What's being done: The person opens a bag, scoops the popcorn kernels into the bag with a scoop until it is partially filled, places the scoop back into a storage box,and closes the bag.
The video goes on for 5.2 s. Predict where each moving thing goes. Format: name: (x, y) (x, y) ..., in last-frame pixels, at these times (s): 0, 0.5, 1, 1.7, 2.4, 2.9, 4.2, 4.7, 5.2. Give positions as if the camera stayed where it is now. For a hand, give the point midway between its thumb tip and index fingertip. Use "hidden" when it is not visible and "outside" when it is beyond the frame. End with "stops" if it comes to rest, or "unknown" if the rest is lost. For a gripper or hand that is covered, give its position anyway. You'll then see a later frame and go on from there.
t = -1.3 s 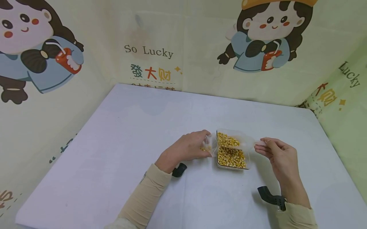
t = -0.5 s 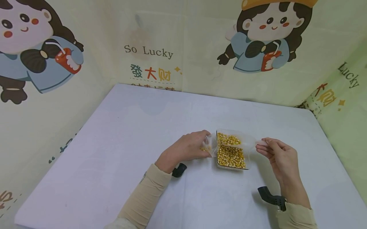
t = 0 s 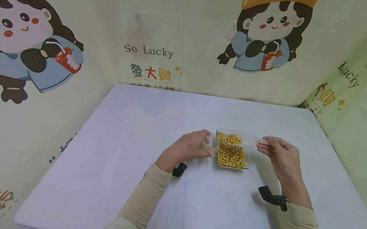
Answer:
translucent plastic scoop: (240, 140) (238, 139) (232, 139) (229, 139) (230, 141) (238, 139) (251, 142) (251, 142) (248, 142)
right hand: (268, 138) (265, 137) (259, 134) (256, 134) (256, 134) (265, 134) (273, 135) (269, 136) (264, 137)

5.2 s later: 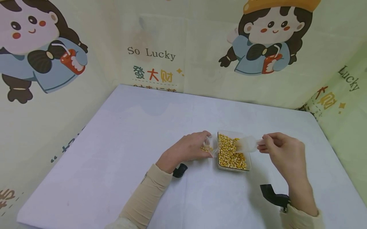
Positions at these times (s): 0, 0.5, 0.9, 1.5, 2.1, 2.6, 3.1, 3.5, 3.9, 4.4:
translucent plastic scoop: (248, 144) (244, 145) (243, 145) (240, 145) (239, 146) (238, 145) (238, 145) (238, 144) stops
right hand: (265, 139) (263, 138) (260, 138) (258, 140) (257, 142) (257, 141) (258, 140) (259, 139) (262, 139) (263, 139)

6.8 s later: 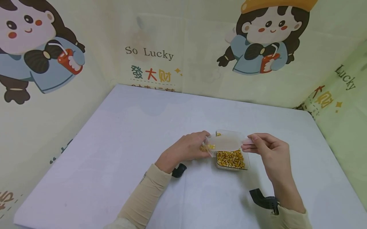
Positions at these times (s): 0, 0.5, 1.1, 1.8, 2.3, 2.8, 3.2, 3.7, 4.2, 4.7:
translucent plastic scoop: (226, 142) (227, 143) (240, 142) (247, 148) (250, 149) (252, 152) (251, 153) (247, 154) (243, 156) (239, 155)
right hand: (252, 138) (253, 137) (267, 137) (269, 141) (270, 142) (269, 144) (267, 144) (262, 147) (259, 148) (256, 148)

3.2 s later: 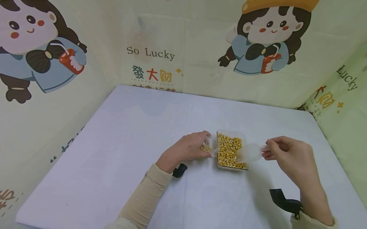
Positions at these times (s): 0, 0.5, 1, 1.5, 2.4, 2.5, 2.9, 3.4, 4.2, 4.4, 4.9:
translucent plastic scoop: (252, 153) (248, 154) (244, 156) (240, 155) (239, 156) (239, 155) (238, 154) (239, 153) (240, 152) stops
right hand: (268, 144) (263, 146) (260, 148) (257, 148) (255, 149) (255, 149) (255, 147) (257, 145) (261, 144) stops

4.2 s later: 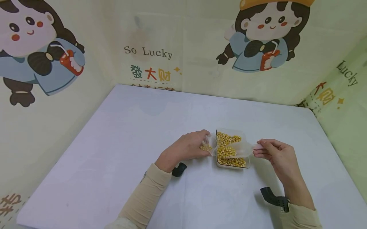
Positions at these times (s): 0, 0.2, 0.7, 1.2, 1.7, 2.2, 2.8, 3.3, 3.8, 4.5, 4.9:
translucent plastic scoop: (239, 150) (239, 150) (240, 149) (240, 147) (238, 140) (231, 137) (225, 137) (225, 138) (231, 136) (243, 139) (247, 141)
right hand: (260, 142) (261, 142) (262, 143) (264, 142) (263, 136) (255, 131) (247, 130) (248, 131) (257, 130) (267, 133) (269, 135)

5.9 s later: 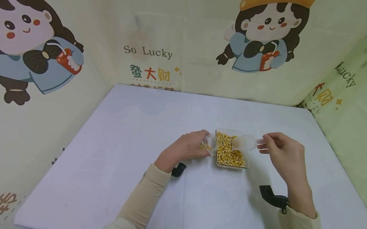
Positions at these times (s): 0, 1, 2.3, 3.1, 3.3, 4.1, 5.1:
translucent plastic scoop: (245, 142) (247, 144) (239, 145) (239, 148) (239, 149) stops
right hand: (265, 138) (263, 139) (256, 140) (257, 141) (256, 142) stops

